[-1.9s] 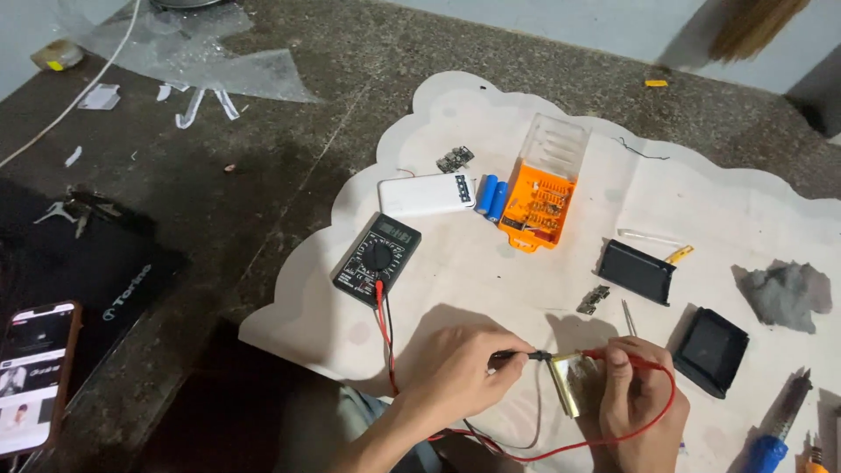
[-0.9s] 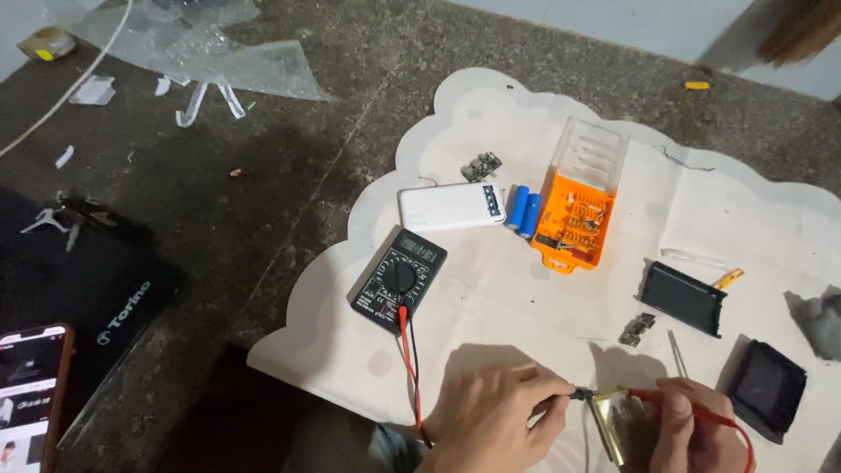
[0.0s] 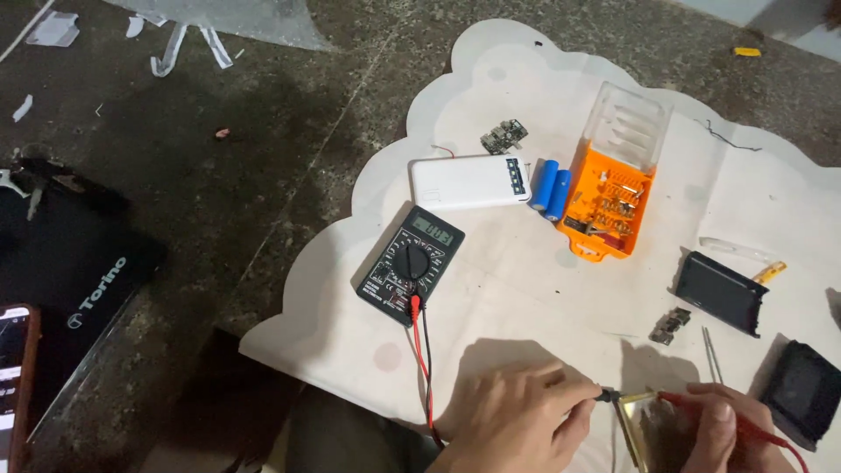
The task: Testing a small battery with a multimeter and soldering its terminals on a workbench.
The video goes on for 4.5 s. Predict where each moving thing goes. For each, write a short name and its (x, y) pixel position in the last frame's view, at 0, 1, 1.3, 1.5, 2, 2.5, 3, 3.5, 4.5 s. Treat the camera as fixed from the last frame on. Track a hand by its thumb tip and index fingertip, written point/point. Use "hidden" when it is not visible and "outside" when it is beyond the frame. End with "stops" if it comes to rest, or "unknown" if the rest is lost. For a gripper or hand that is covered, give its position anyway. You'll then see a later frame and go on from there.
flat gold pouch battery: (649, 430) (649, 430) (649, 430) (649, 430) (649, 430) (649, 426) (633, 432) (634, 440) (614, 445)
black multimeter probe: (599, 395) (598, 367) (543, 341) (494, 284) (452, 280) stops
red multimeter probe: (710, 410) (528, 291) (482, 261) stops
grey cleaning cloth: outside outside outside outside outside outside (721, 441) outside (655, 465)
left hand: (583, 403)/(596, 399) (597, 386)/(575, 342) (560, 392)/(566, 347) (470, 328)/(493, 295) (488, 325)/(510, 272) outside/(663, 411) outside/(626, 411) outside/(668, 419) outside/(635, 435)
right hand: (728, 394)/(684, 396) (634, 419)/(690, 367) outside outside outside outside (821, 464)/(809, 461) outside outside/(669, 468)

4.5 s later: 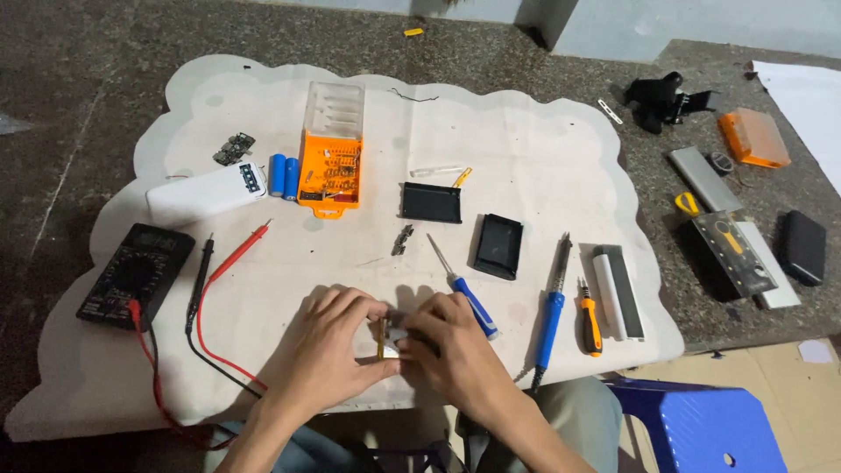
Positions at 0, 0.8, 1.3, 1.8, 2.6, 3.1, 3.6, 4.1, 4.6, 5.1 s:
flat gold pouch battery: (390, 338) (387, 336) (391, 331) (406, 339) (399, 337) (408, 344) (412, 342) (408, 322) (406, 323) (407, 332)
grey cleaning cloth: (399, 332) (392, 325) (397, 323) (442, 335) (412, 319) (469, 247) (551, 338) (627, 163) stops
blue soldering iron: (553, 306) (553, 306) (553, 306) (553, 306) (553, 306) (553, 306) (553, 306) (553, 306) (559, 309) (457, 412)
left hand: (401, 368)/(385, 320) (390, 360)/(372, 330) (405, 372)/(383, 317) (405, 368)/(385, 331) (397, 364)/(392, 330) (411, 372)/(398, 329) (416, 370)/(400, 322) (371, 323)/(367, 282) (413, 353)/(388, 302) (410, 366)/(399, 309)
right hand: (400, 343)/(396, 327) (395, 339)/(407, 319) (395, 302)/(406, 301) (413, 341)/(432, 330) (415, 310)/(432, 315) (483, 234)/(470, 239) (559, 299)/(546, 303) (633, 308)/(617, 298) (562, 343)/(560, 317) (471, 453)/(473, 405)

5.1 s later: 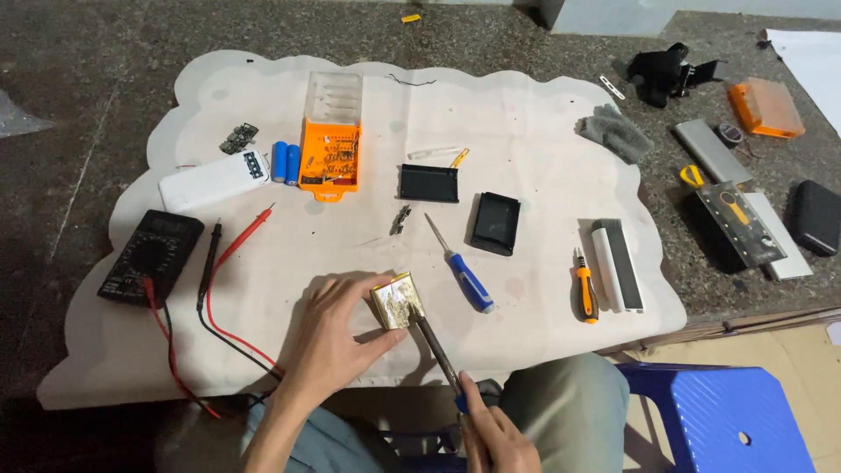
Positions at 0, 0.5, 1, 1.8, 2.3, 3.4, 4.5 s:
blue soldering iron: (451, 381) (444, 371) (443, 371) (443, 371) (444, 372) (443, 372) (570, 266)
right hand: (464, 419)/(464, 373) (465, 407)/(449, 367) (459, 412)/(450, 368) (460, 410)/(446, 367) (460, 414)/(448, 367) (456, 415)/(449, 367) (564, 299)/(584, 260)

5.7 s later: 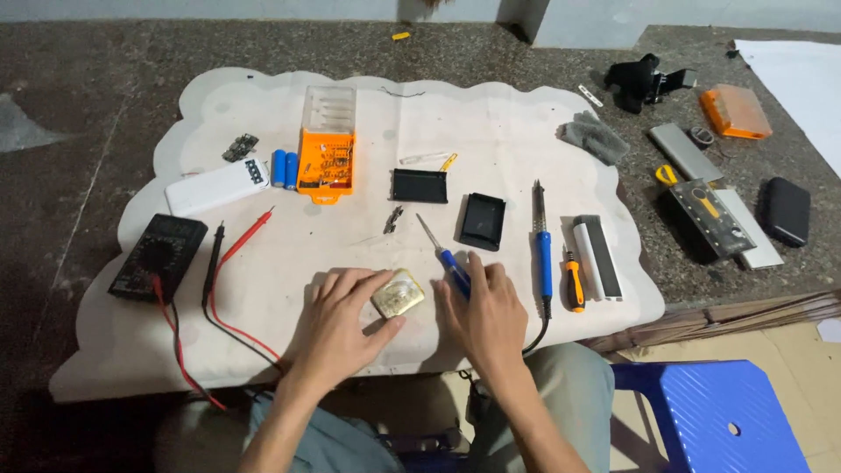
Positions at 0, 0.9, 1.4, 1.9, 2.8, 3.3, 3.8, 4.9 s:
blue-handled screwdriver: (448, 261) (430, 344) (429, 368) (442, 392) (408, 419) (415, 430) hidden (484, 306)
left hand: (401, 319)/(389, 274) (398, 329)/(383, 291) (399, 331)/(384, 291) (408, 339)/(409, 329) (356, 354)/(373, 355) (378, 358)/(381, 369) (365, 365)/(382, 378) (427, 382)/(428, 390)
right hand: (438, 284)/(468, 255) (436, 387)/(434, 342) (438, 381)/(420, 355) (446, 404)/(435, 379) (419, 434)/(401, 404) (426, 449)/(409, 416) unknown

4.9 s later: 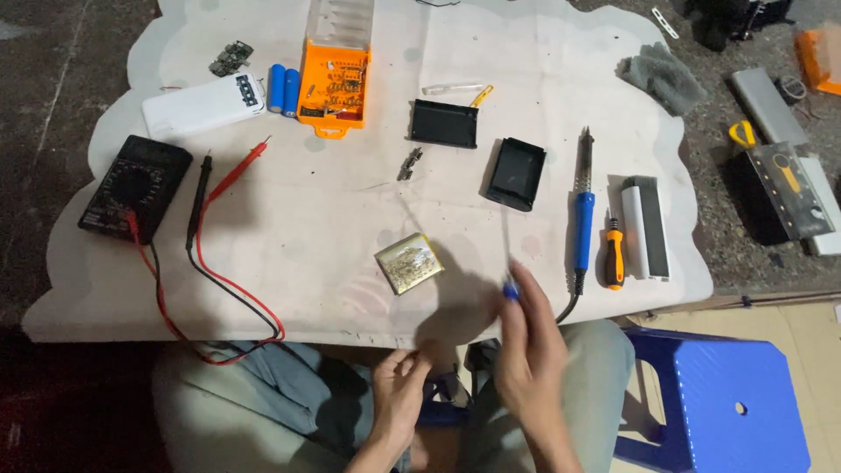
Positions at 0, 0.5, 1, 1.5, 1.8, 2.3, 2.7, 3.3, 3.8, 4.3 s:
flat gold pouch battery: (409, 263) (409, 263) (409, 263) (409, 264) (423, 273) (412, 240) (422, 255) stops
blue-handled screwdriver: (510, 285) (486, 256) (488, 265) (480, 347) (484, 346) (479, 331) (465, 317) (451, 307) (453, 295) (434, 304)
left hand: (432, 348)/(432, 355) (442, 359)/(437, 356) (457, 426)/(452, 410) (405, 299)/(392, 250) (402, 293)/(417, 245) (430, 279)/(397, 209) (426, 286)/(409, 223) (426, 284)/(418, 225) stops
right hand: (508, 311)/(511, 269) (489, 276)/(490, 239) (492, 286)/(490, 251) (478, 362)/(476, 336) (483, 358)/(480, 337) (475, 337)/(472, 320) (463, 330)/(459, 301) (450, 339)/(449, 302) (456, 329)/(454, 292) (445, 337)/(441, 302)

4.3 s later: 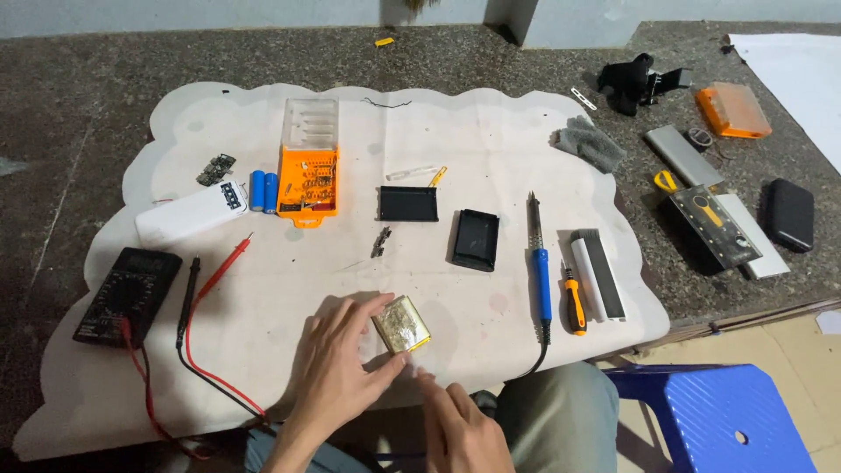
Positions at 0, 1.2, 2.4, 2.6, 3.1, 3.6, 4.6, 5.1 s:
blue-handled screwdriver: (417, 371) (406, 365) (422, 338) (414, 344) (402, 352) (411, 348) (421, 335) (423, 336)
right hand: (431, 403)/(422, 368) (430, 404)/(414, 356) (431, 384)/(415, 343) (429, 383)/(412, 339) (426, 389)/(409, 345) (431, 389)/(409, 344) (436, 380)/(417, 335) (436, 383)/(418, 339)

